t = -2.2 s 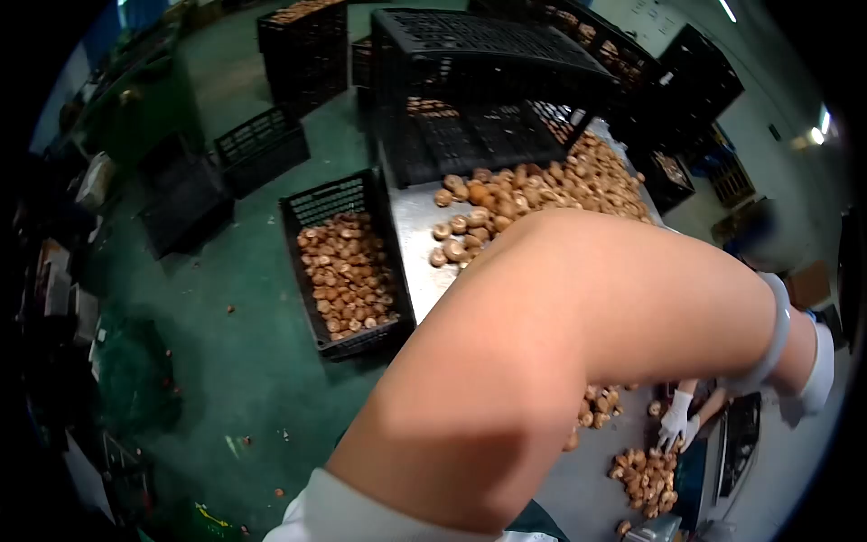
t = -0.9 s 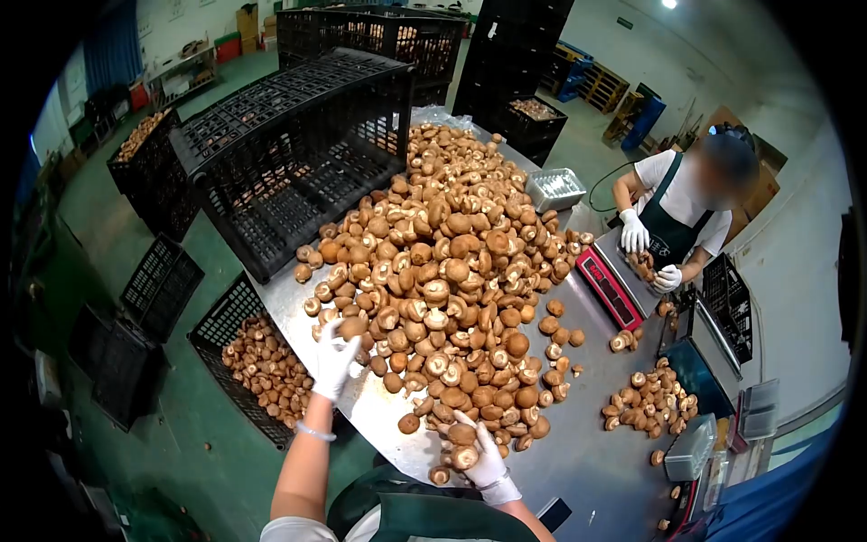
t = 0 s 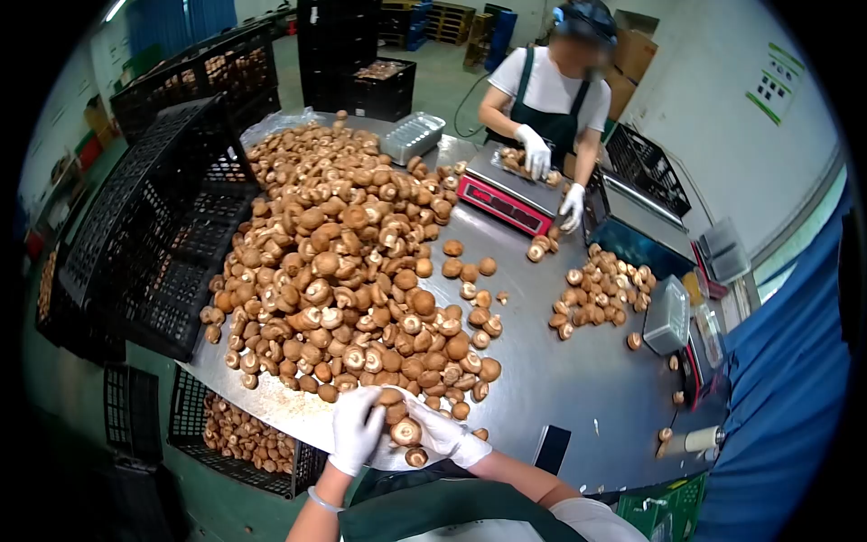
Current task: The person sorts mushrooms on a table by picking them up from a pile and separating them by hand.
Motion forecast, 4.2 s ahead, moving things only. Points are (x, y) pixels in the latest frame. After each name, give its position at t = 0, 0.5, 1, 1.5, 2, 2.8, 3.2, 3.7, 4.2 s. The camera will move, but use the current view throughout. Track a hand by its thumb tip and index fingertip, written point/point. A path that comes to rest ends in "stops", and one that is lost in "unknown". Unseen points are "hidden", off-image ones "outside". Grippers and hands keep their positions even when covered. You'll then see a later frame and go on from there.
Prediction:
handful of brown mushrooms: (401, 423) (558, 314) hidden hidden hidden hidden hidden hidden hidden
round brown mushroom: (489, 369) (489, 369) (485, 374) (603, 347) stops
handful of brown mushrooms: hidden hidden hidden hidden hidden hidden (452, 268) (490, 282) (470, 354)
left hand: (377, 407)/(370, 386) (324, 413)/(325, 402) (371, 416)/(373, 406) (398, 422)/(401, 412) (397, 421)/(400, 411) (301, 399)/(299, 390) (315, 399)/(300, 383) (312, 397)/(301, 384) (440, 388)/(430, 352)
right hand: (407, 401)/(389, 392) (572, 310)/(558, 308) (482, 380)/(490, 363) (488, 369)/(488, 356) (525, 345)/(511, 346) (437, 294)/(437, 282) (454, 279)/(454, 254) (497, 272)/(484, 265) (477, 349)/(466, 330)

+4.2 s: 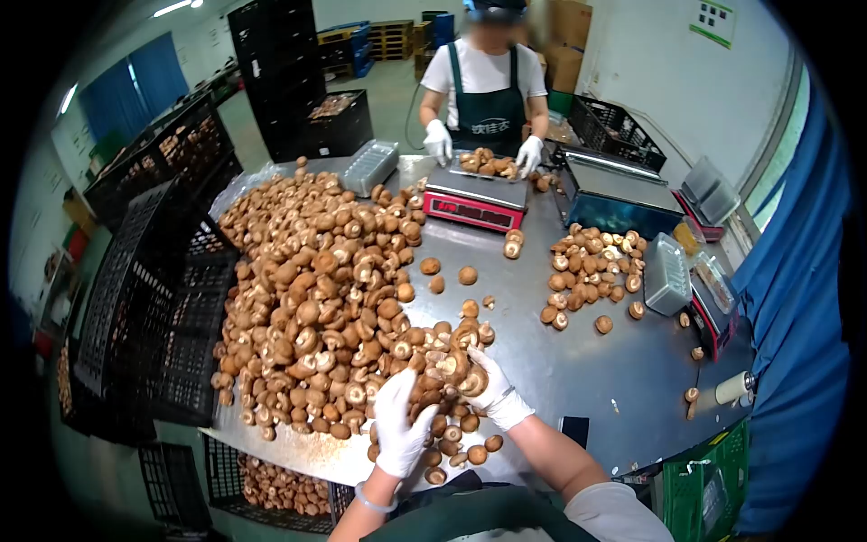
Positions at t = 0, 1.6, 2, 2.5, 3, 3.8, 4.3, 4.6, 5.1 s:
handful of brown mushrooms: hidden hidden hidden hidden hidden hidden hidden (418, 392) (367, 419)
left hand: (431, 408)/(411, 377) (262, 469)/(250, 463) (310, 444)/(288, 439) unknown
right hand: (461, 362)/(448, 346) (555, 268)/(563, 257) (456, 281)/(454, 265) unknown

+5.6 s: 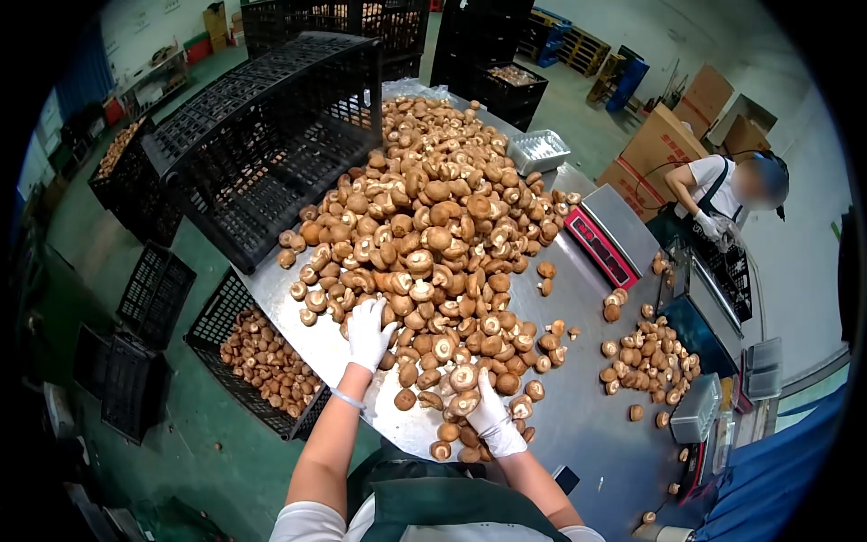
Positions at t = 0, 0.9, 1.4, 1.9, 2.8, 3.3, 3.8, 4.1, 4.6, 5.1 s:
handful of brown mushrooms: (463, 389) (593, 350) hidden hidden hidden hidden hidden hidden hidden hidden
handful of brown mushrooms: hidden hidden hidden (435, 405) (453, 416) hidden hidden hidden hidden hidden
left hand: (393, 327)/(383, 299) (262, 360)/(276, 348) (410, 382)/(403, 363) (422, 395)/(421, 381) (372, 387)/(379, 375) (379, 379)/(370, 360) (401, 396)/(399, 376) (398, 390)/(395, 368) (373, 372)/(394, 379) (407, 401)/(401, 381)
right hand: (477, 371)/(455, 367) (617, 344)/(604, 337) (439, 358)/(436, 334) (433, 399)/(422, 388) (462, 397)/(435, 399) (556, 359)/(561, 343) (480, 433)/(479, 410) (462, 407)/(471, 387) (472, 395)/(477, 375) (451, 389)/(456, 359)

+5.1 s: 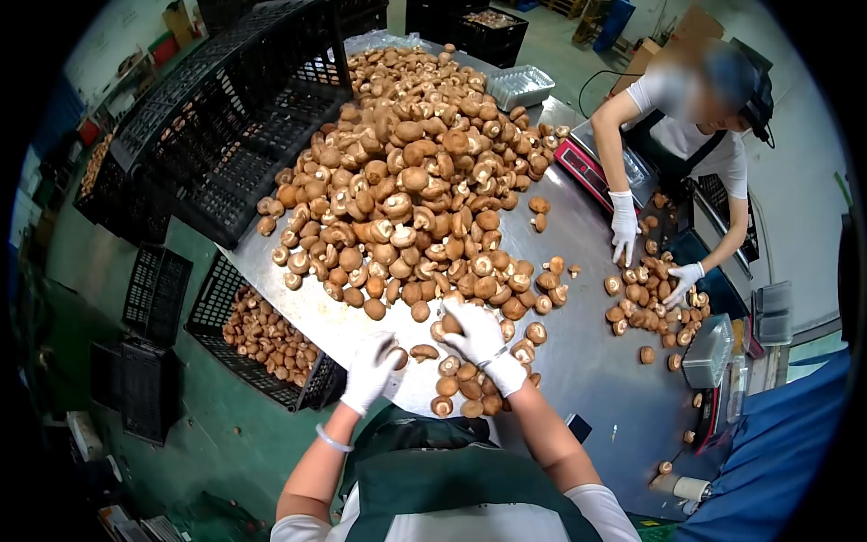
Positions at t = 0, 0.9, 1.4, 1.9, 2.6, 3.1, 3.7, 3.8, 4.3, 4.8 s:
white-stemmed mushroom: hidden hidden (487, 350) (458, 342) (417, 390) (445, 374) hidden hidden hidden hidden
left hand: (399, 355)/(391, 335) (298, 326)/(287, 309) (465, 346)/(468, 326) (444, 342)/(457, 330) (325, 357)/(320, 334) (421, 383)/(416, 348) (446, 396)/(440, 381) (446, 396)/(439, 381) (427, 387)/(430, 365) (445, 386)/(449, 362)
right hand: (445, 338)/(447, 306) (502, 366)/(505, 358) (496, 356)/(494, 336) (486, 338)/(475, 324) (419, 351)/(388, 362) (461, 343)/(435, 339) (485, 423)/(487, 399) (484, 424)/(487, 398) (458, 380)/(464, 355) (454, 392)/(470, 358)

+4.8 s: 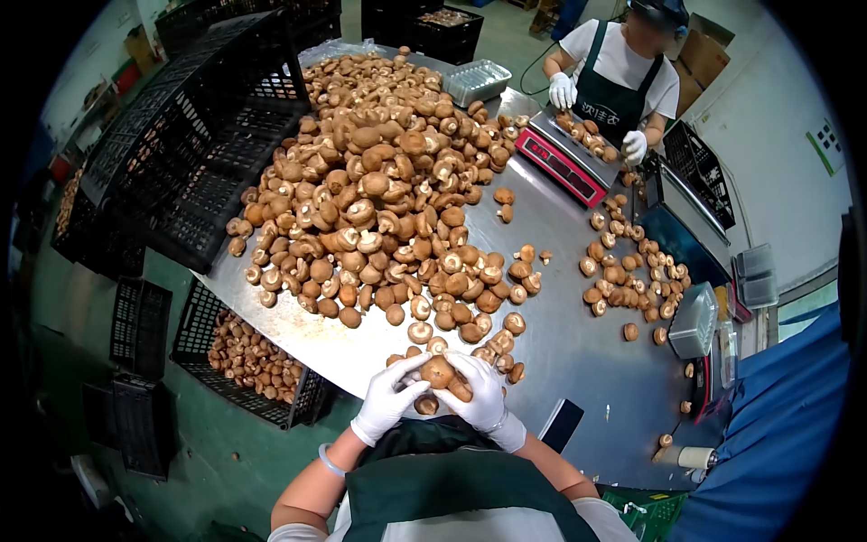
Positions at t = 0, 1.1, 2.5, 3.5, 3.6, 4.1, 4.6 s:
handful of brown mushrooms: (444, 377) (468, 372) hidden hidden hidden hidden hidden
flat brown mushroom: hidden hidden hidden (390, 362) (388, 366) (357, 370) hidden
left hand: (426, 386)/(427, 361) (230, 382)/(226, 377) (390, 341)/(381, 318) (374, 351)/(394, 335) (373, 349)/(395, 341) (336, 354)/(365, 344) (241, 383)/(230, 377)
right hand: (436, 391)/(446, 355) (484, 353)/(453, 349) (457, 314)/(462, 294) (481, 282)/(486, 271) (481, 280)/(482, 279) (359, 386)/(348, 349) (607, 270)/(591, 268)

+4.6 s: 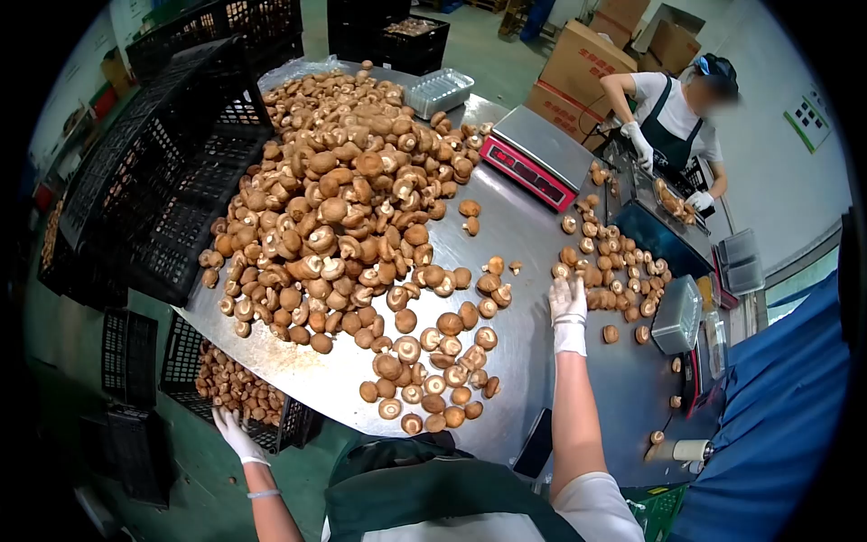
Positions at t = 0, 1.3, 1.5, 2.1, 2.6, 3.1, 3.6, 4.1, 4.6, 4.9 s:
large brown mushroom: hidden (372, 387) (363, 381) (351, 395) (376, 408) (236, 416) hidden hidden hidden hidden
pair of brown mushrooms: hidden hidden hidden hidden hidden (495, 296) (474, 329) hidden hidden hidden
round brown mushroom: hidden hidden hidden hidden hidden hidden (357, 368) (350, 382) (587, 273) hidden
left hand: (225, 412)/(215, 407) (360, 375)/(386, 371) (345, 368)/(367, 362) (335, 377)/(355, 377) (369, 388)/(379, 369) (216, 411)/(225, 397) (347, 369)/(354, 344) (336, 380)/(348, 360) (332, 372)/(334, 361) (402, 377)/(392, 346)
right hand: (580, 275)/(563, 274) (459, 308)/(464, 292) (456, 282)/(461, 264) (464, 320)/(472, 306) (444, 345)/(431, 330) (495, 304)/(497, 282) (481, 319)/(469, 310) (353, 395)/(344, 353) (593, 276)/(579, 269) (414, 312)/(413, 285)

